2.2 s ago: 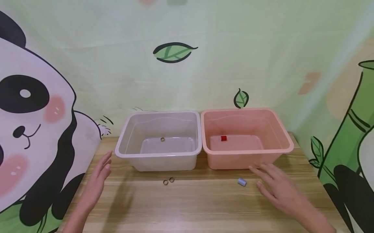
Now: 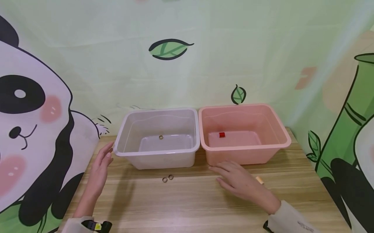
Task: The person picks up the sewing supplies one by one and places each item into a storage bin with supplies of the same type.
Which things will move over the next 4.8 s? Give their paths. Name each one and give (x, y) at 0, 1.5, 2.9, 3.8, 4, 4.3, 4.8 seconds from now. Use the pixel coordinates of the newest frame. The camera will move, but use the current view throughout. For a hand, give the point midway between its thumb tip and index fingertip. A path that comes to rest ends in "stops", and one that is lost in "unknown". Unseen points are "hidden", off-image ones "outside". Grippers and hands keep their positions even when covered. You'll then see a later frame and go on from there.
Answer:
right hand: (208, 169) (192, 172) (183, 171) (175, 171) (172, 172) stops

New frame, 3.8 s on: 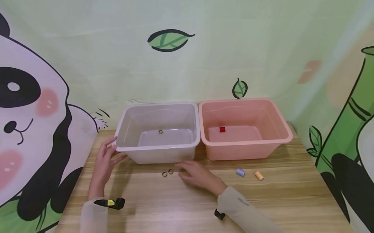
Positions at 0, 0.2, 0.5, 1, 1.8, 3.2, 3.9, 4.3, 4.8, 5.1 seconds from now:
brass thimble ring: (171, 172) (171, 172) (171, 172) (171, 172) (170, 171) (172, 170) (176, 168) stops

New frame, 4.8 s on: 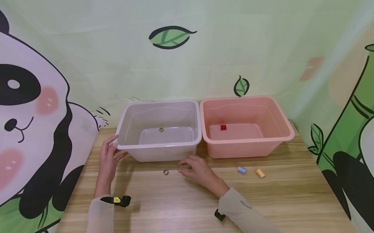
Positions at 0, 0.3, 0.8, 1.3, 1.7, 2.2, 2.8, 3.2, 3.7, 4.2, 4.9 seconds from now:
brass thimble ring: (179, 167) (179, 168) (178, 168) (177, 169) (177, 170) (178, 166) (179, 156) (174, 146) (172, 140) (172, 134) (175, 126)
right hand: (178, 164) (178, 164) (178, 165) (177, 165) (177, 166) (178, 162) (177, 154) (173, 145) (171, 138) (171, 133) (174, 126)

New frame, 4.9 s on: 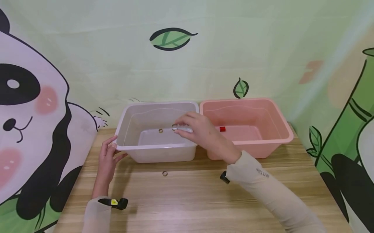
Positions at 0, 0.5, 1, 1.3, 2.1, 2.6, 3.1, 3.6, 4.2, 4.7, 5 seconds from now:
brass thimble ring: (175, 127) (175, 122) (171, 114) (170, 110) (170, 99) (174, 100) (176, 103) (172, 106) (173, 107) (172, 110) (186, 128)
right hand: (174, 127) (175, 122) (170, 116) (170, 111) (170, 102) (173, 102) (175, 105) (173, 108) stops

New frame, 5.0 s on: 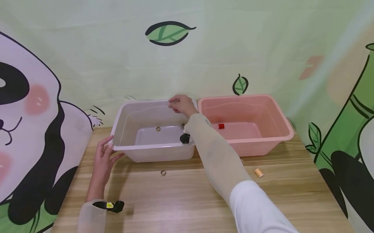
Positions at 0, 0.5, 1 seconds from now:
right hand: (169, 105) (169, 99) (170, 96)

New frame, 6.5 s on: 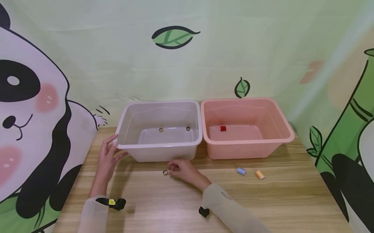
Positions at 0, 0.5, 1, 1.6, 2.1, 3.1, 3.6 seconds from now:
brass thimble ring: (165, 173) (165, 173) (165, 173) (165, 172) (167, 172) (168, 170) (172, 167)

